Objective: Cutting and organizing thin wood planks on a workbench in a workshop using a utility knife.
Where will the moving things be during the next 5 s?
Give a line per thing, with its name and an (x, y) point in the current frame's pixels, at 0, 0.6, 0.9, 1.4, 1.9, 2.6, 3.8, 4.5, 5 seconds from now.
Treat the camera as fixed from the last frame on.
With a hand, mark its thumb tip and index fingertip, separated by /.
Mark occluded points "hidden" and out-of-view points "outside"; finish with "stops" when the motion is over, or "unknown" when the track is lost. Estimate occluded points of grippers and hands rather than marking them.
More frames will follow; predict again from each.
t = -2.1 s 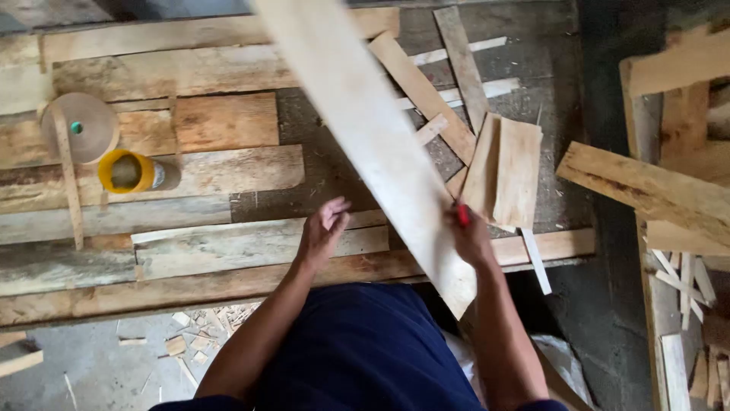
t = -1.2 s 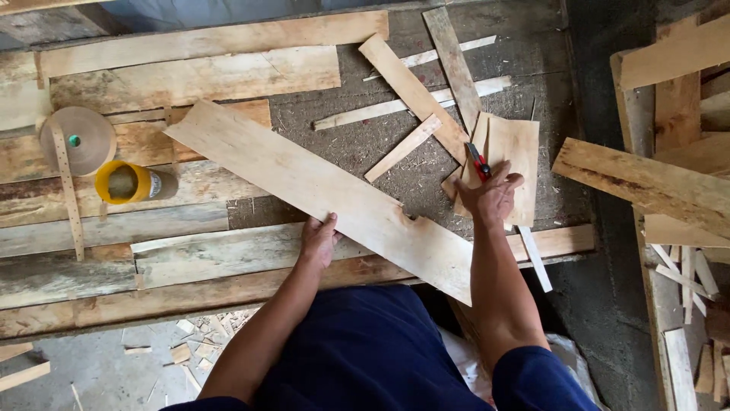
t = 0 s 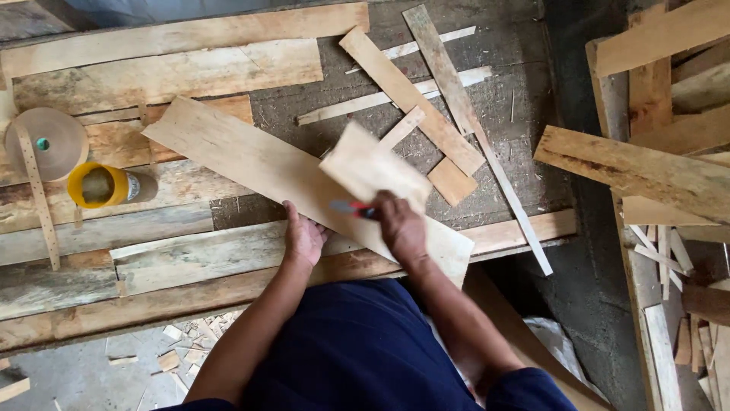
long wide pale veneer plank: (302, 188) (303, 190) (302, 190) (295, 187) (295, 187) (278, 186) (286, 181) (285, 171) (285, 171)
red utility knife: (358, 210) (464, 124) (463, 121) (477, 130) (377, 188) (357, 195) (411, 184) stops
stack of short wide veneer pieces: (374, 171) (359, 200) (359, 200) (359, 200) (359, 200) (332, 213) (351, 212) stops
long tapered grey-white strip: (477, 131) (472, 127) (472, 131) (490, 149) (397, 191) (368, 205) (358, 220) stops
medium tan veneer plank: (412, 100) (412, 100) (412, 100) (412, 100) (412, 100) (412, 100) (401, 87) outside (402, 46)
short narrow wood strip: (401, 129) (401, 129) (401, 129) (401, 129) (401, 129) (401, 129) (384, 138) (392, 141) hidden
left hand: (284, 203)/(316, 197) (305, 204)/(318, 203) (306, 209)/(309, 204) (298, 214)/(286, 214) (297, 211)/(294, 222) (310, 208)/(308, 217) (289, 225)/(297, 244) (468, 138)/(505, 116) outside/(572, 27)
right hand: (376, 209)/(377, 202) (475, 134)/(475, 129) (472, 135)/(476, 125) (493, 140)/(490, 140) (402, 192)/(391, 188) (373, 199)/(366, 189) (423, 139)/(434, 108) (409, 156)/(395, 147) (435, 133)/(447, 99)

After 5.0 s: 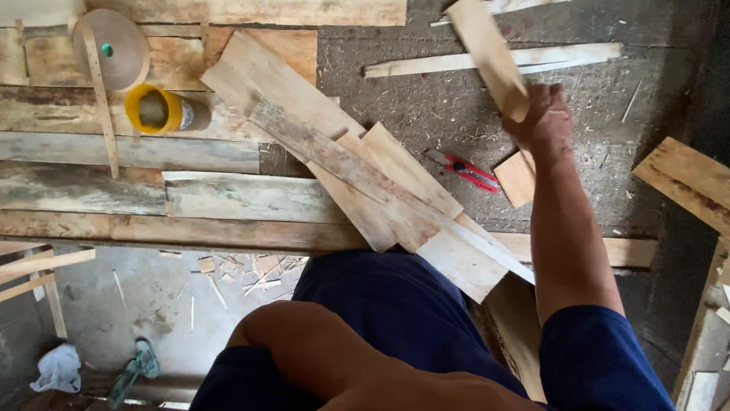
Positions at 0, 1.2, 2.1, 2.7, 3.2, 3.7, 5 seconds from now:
medium tan veneer plank: (490, 57) (445, 154) stops
thin whitish wood strips: (479, 59) (484, 55) (429, 33) outside outside outside hidden
right hand: (503, 123)/(533, 84) (497, 38)/(488, 43) (465, 92)/(478, 90) (468, 60)/(465, 58) (428, 29)/(436, 34) outside outside

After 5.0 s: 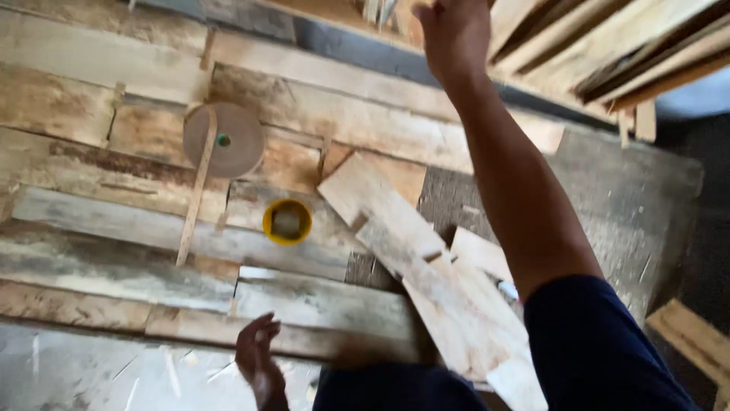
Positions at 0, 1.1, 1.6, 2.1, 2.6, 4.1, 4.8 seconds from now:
medium tan veneer plank: (488, 256) (510, 265) (513, 256) (494, 274) (476, 273) (524, 279) (509, 267)
left hand: (259, 332)/(264, 320) (411, 315)/(401, 304) (412, 322)/(391, 307) (498, 294)/(484, 281) (472, 287)/(480, 272) (447, 279)/(441, 271) (477, 297)/(474, 276)
right hand: (421, 8)/outside (550, 300)/(563, 275) (564, 297)/(567, 274) (567, 337)/(593, 313) (595, 321)/(611, 328) (654, 324)/(643, 317) (571, 264)/(560, 259)

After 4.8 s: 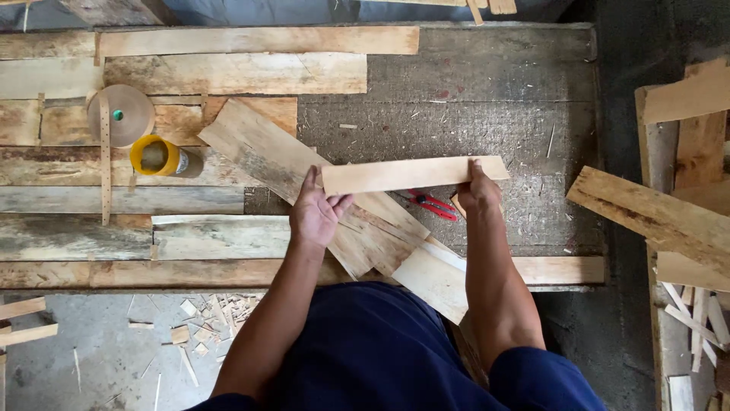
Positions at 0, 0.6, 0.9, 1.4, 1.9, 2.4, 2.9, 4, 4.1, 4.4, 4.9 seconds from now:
medium tan veneer plank: (413, 174) (410, 166) (409, 165) (417, 154) (421, 145) (418, 150) (407, 152) (408, 143) (407, 141) (408, 145) (393, 151)
left hand: (324, 177)/(327, 164) (320, 164)/(337, 161) (316, 163)/(336, 158) (330, 148)/(347, 147) (345, 143)/(359, 143) (346, 154)/(352, 150) (329, 152)/(332, 147) (329, 153)/(335, 150) (330, 152)/(336, 149) (331, 159)/(334, 153) (315, 157)/(316, 155)
right hand: (478, 159)/(473, 159) (430, 134)/(440, 131) (401, 128)/(418, 118) (401, 128)/(415, 113) (401, 129)/(414, 114) (400, 126)/(413, 112) (361, 122)/(369, 109) (357, 118)/(370, 101) (359, 117)/(369, 100) (359, 117)/(369, 101) (421, 146)/(401, 115)

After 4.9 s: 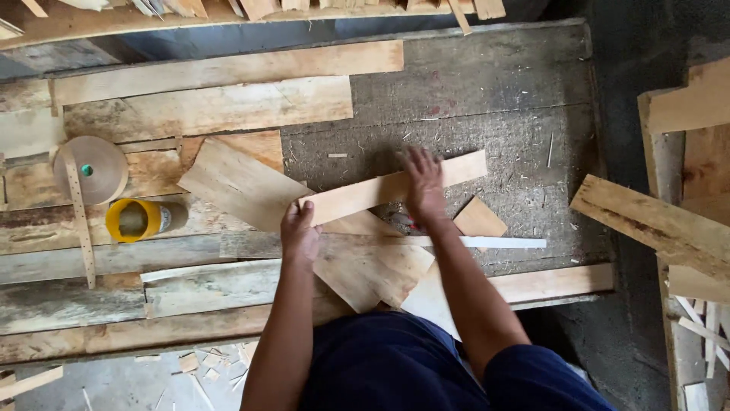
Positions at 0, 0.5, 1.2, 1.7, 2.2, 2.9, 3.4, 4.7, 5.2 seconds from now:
medium tan veneer plank: (392, 187) (399, 198) (407, 197) (411, 206) (410, 206) (415, 188) (445, 163) (403, 185) (402, 177)
left hand: (311, 201)/(311, 197) (309, 214)/(300, 194) (322, 218)/(308, 194) (320, 232)/(312, 207) (321, 232)/(316, 217) (320, 217)/(314, 205) (356, 212)/(355, 200) (328, 195)/(323, 193) (332, 188)/(333, 186)
right hand: (422, 181)/(396, 150) (429, 182)/(424, 174) (405, 166)/(419, 145) (509, 171)/(517, 165) (507, 173)/(499, 171) (435, 197)/(453, 184) (434, 179)/(440, 169) (446, 196)/(459, 185) (401, 191)/(445, 169)

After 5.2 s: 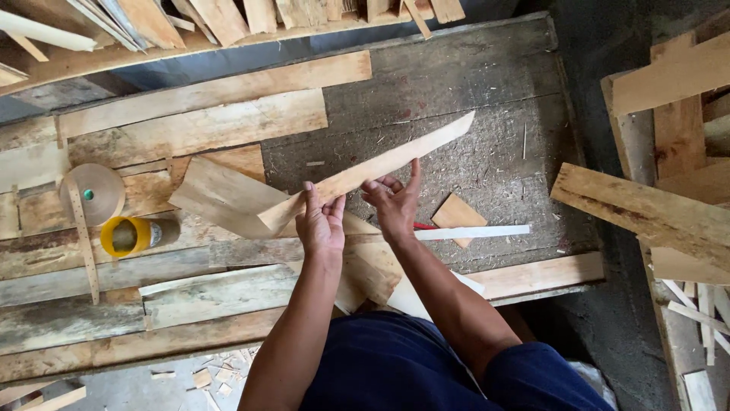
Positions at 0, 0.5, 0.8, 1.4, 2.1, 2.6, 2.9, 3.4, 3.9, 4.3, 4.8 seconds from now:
medium tan veneer plank: (371, 170) (428, 99) (469, 58) (472, 37) (470, 38) (468, 34) stops
left hand: (306, 186)/(312, 184) (332, 208)/(338, 203) (318, 248)/(322, 242) (317, 247)/(320, 241) (310, 248)/(316, 241) (309, 247)/(314, 239) (307, 256)/(309, 245) (294, 261)/(304, 250) (287, 263)/(290, 253) (313, 250)/(298, 238) (311, 247)/(302, 232)
right hand: (373, 184)/(417, 161) (433, 113)/(477, 96) (468, 70)/(507, 55) (467, 51)/(510, 41) (467, 47)/(507, 39) (464, 49)/(504, 33) (465, 47)/(506, 32) (469, 49)/(507, 38) (464, 103)/(443, 114) (430, 200)/(421, 199) (421, 218)/(418, 208)

